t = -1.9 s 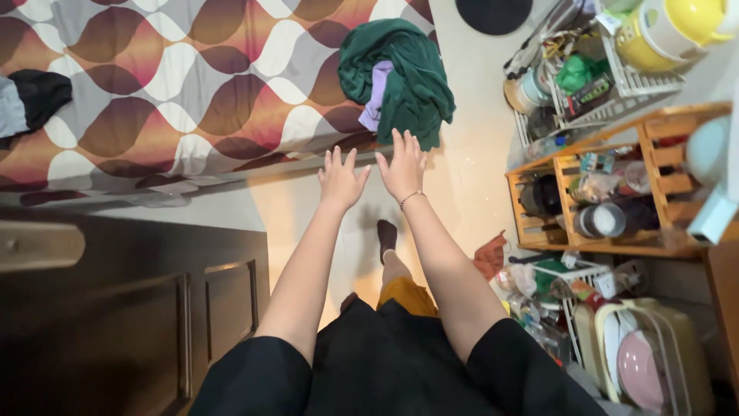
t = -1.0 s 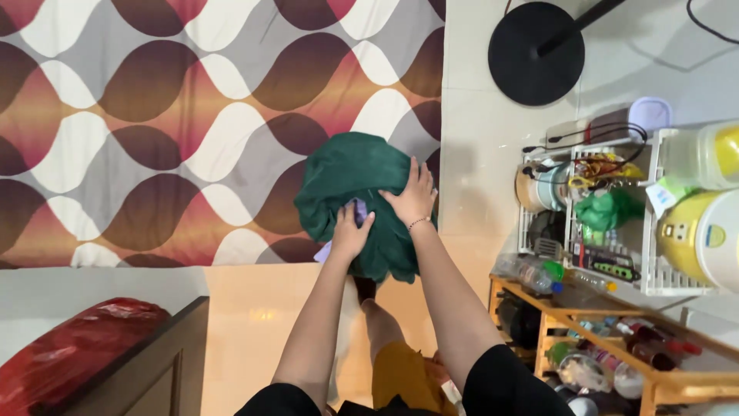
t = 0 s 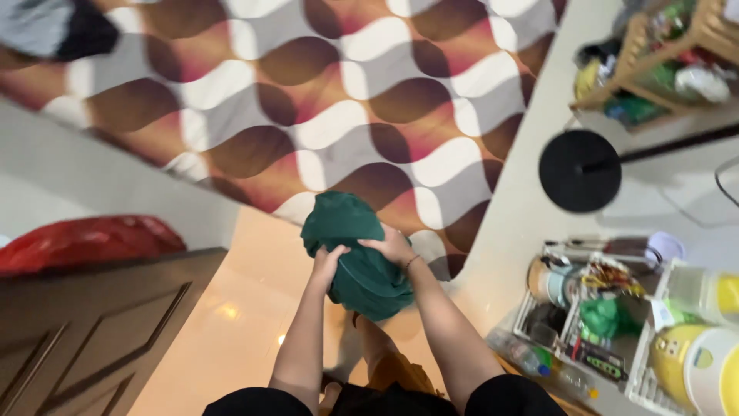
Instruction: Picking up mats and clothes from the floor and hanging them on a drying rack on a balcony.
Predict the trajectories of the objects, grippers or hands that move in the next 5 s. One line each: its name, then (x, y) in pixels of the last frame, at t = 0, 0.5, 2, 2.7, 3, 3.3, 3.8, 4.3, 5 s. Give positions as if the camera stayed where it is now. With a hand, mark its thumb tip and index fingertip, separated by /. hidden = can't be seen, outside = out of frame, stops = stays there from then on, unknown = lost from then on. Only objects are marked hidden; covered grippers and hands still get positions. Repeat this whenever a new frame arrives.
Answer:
dark green garment: (356, 254) (195, 394) outside outside outside outside outside outside outside
left hand: (346, 246)/(344, 240) (204, 352)/(203, 336) outside outside outside outside outside outside outside
right hand: (361, 241)/(364, 223) (192, 365)/(202, 330) outside outside outside outside outside outside outside

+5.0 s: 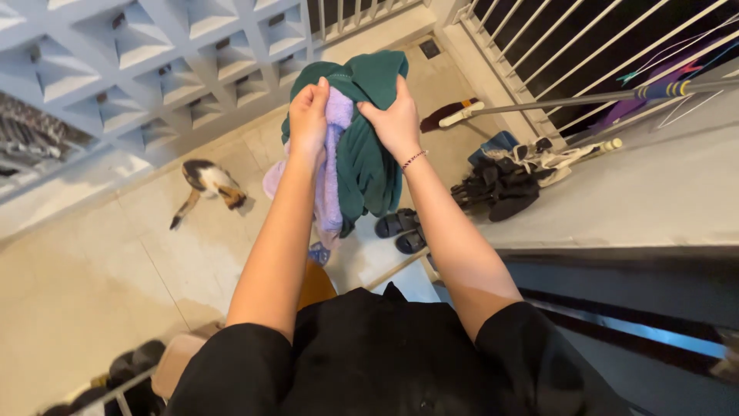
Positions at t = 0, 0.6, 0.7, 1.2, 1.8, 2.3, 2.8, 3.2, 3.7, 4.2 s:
dark green garment: (360, 133) (327, 27) (337, 30) (392, 74) (414, 4) outside outside outside outside outside
lavender towel: (323, 162) (287, 35) (281, 26) outside (346, 3) outside outside outside outside outside
left hand: (322, 79)/(325, 103) outside/(274, 1) outside outside outside outside outside outside outside outside
right hand: (359, 101)/(379, 73) (354, 14)/(386, 9) (374, 19)/(399, 17) (422, 58)/(436, 60) outside outside outside outside outside outside

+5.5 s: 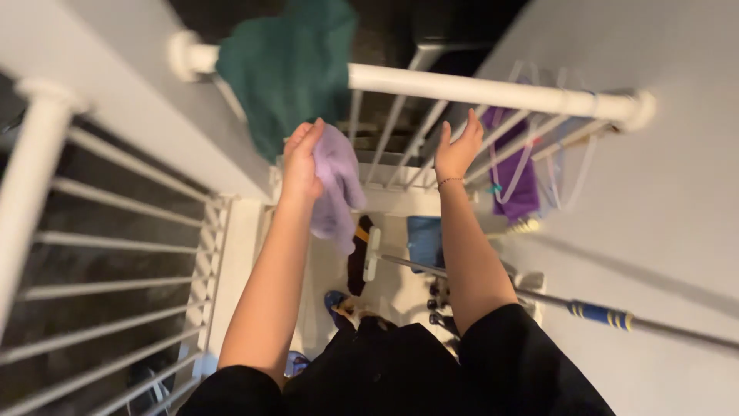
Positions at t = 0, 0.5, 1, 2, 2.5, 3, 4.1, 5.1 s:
lavender towel: (335, 185) (408, 187) (439, 197) (425, 185) (387, 225) (325, 276) (256, 278) (180, 217)
white wire hanger: (516, 144) (516, 144) (513, 136) (528, 166) (444, 173) (386, 175) (275, 190) (192, 331)
teal clothespin: (494, 190) (494, 190) (484, 189) (476, 226) hidden hidden hidden (276, 221)
left hand: (317, 122)/(314, 134) (399, 125)/(396, 130) (438, 144)/(432, 152) (430, 150)/(428, 133) (408, 174)/(404, 174) (303, 260)/(286, 229) (254, 269)/(233, 203) (192, 205)/(158, 174)
right hand: (446, 123)/(473, 109) (523, 184)/(547, 182) (506, 179)/(520, 176) (514, 199)/(506, 201) (422, 217)/(432, 207) (387, 214)/(389, 212) (274, 224)/(268, 216) (161, 336)/(139, 315)

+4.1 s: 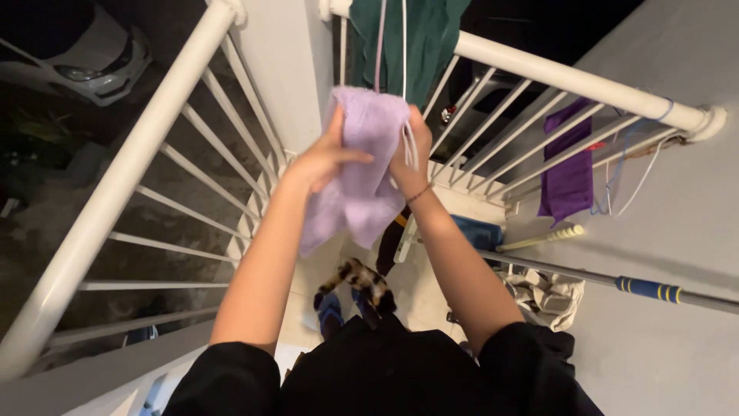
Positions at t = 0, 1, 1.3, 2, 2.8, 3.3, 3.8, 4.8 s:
lavender towel: (360, 168) (316, 100) (298, 78) (360, 209) (344, 185) (348, 219) (377, 148) (387, 201)
white wire hanger: (401, 92) (346, 151) (287, 182) (370, 112) (371, 159) (383, 135) (411, 115) (387, 136)
teal clothespin: hidden (415, 98) (403, 153) (434, 219) (425, 254) (416, 270) (392, 248) (442, 238)
left hand: (365, 154)/(358, 101) (328, 92)/(314, 58) (330, 65)/(320, 32) (314, 172)/(301, 164) (317, 92)/(324, 81) (347, 147)/(346, 129) (380, 232)/(377, 220) (338, 160)/(320, 136)
right hand: (391, 121)/(387, 115) (320, 151)/(321, 119) (295, 182)/(301, 180) (373, 91)/(371, 115) (372, 151)/(375, 175) (388, 109)/(383, 132) (418, 84)/(408, 104) (394, 118)/(389, 136)

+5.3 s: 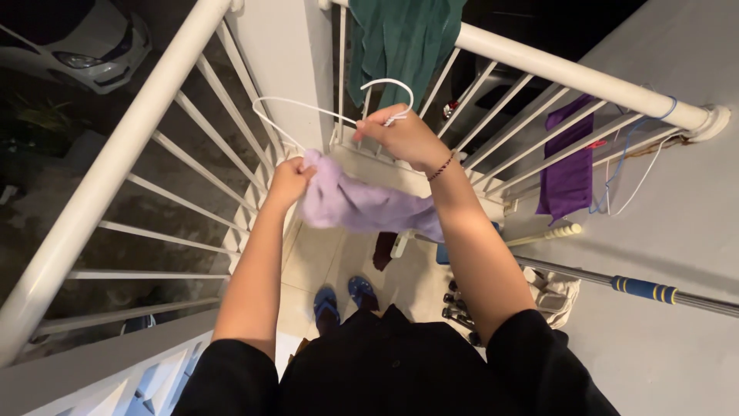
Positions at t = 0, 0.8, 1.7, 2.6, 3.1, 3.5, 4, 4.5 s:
lavender towel: (364, 202) (320, 193) (366, 196) (345, 179) (366, 185) (349, 188) (352, 157) (338, 121)
white wire hanger: (358, 141) (332, 126) (362, 114) (347, 122) (337, 133) (350, 128) (353, 105) (336, 121)
teal clothespin: hidden hidden (473, 81) (461, 113) (447, 142) (454, 124) (493, 94) (369, 43)
left hand: (314, 168)/(306, 171) (222, 124)/(180, 103) (262, 138)/(262, 161) (244, 130)/(238, 157) (271, 155)/(302, 189) (269, 157)/(272, 180) (230, 128)/(235, 157) (337, 173)/(338, 183)
right hand: (361, 128)/(360, 141) (339, 115)/(342, 127) (464, 71)/(502, 17) (445, 120)/(447, 114) (439, 137)/(444, 128) (441, 125)/(447, 118) (474, 91)/(484, 84) (346, 42)/(363, 19)

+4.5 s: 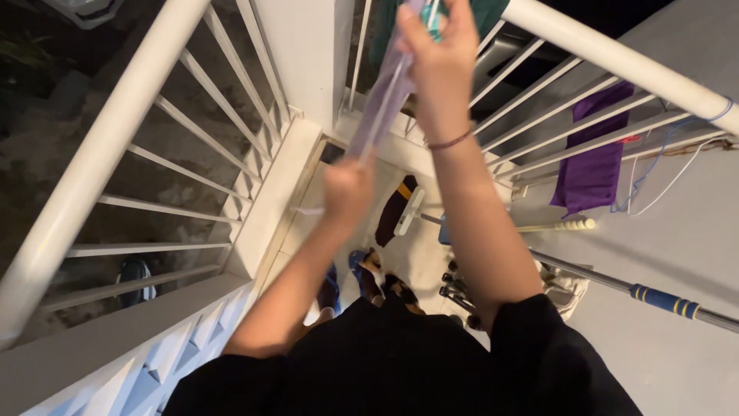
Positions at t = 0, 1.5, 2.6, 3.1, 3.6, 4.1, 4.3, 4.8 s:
lavender towel: (381, 104) (377, 160) (328, 178) (325, 160) (348, 195) (314, 141) (316, 128) (286, 137)
white wire hanger: (379, 104) (398, 112) (349, 125) (346, 122) (350, 117) (336, 51) (312, 35) (241, 23)
teal clothespin: (433, 17) (447, 94) (394, 115) (391, 118) (382, 79) (457, 103) (440, 74) (420, 78)
left hand: (371, 160)/(369, 169) (302, 91)/(302, 94) (243, 135)/(241, 135) (227, 113)/(220, 108) (271, 134)/(258, 141) (203, 102)/(183, 132) (168, 104)/(160, 136) (101, 128)/(104, 168)
right hand: (408, 14)/outside (413, 93)/(406, 91) (363, 118)/(362, 112) (366, 124)/(362, 115) (357, 88)/(352, 73) (450, 82)/(458, 64) (428, 61)/(433, 48) (412, 67)/(414, 62)

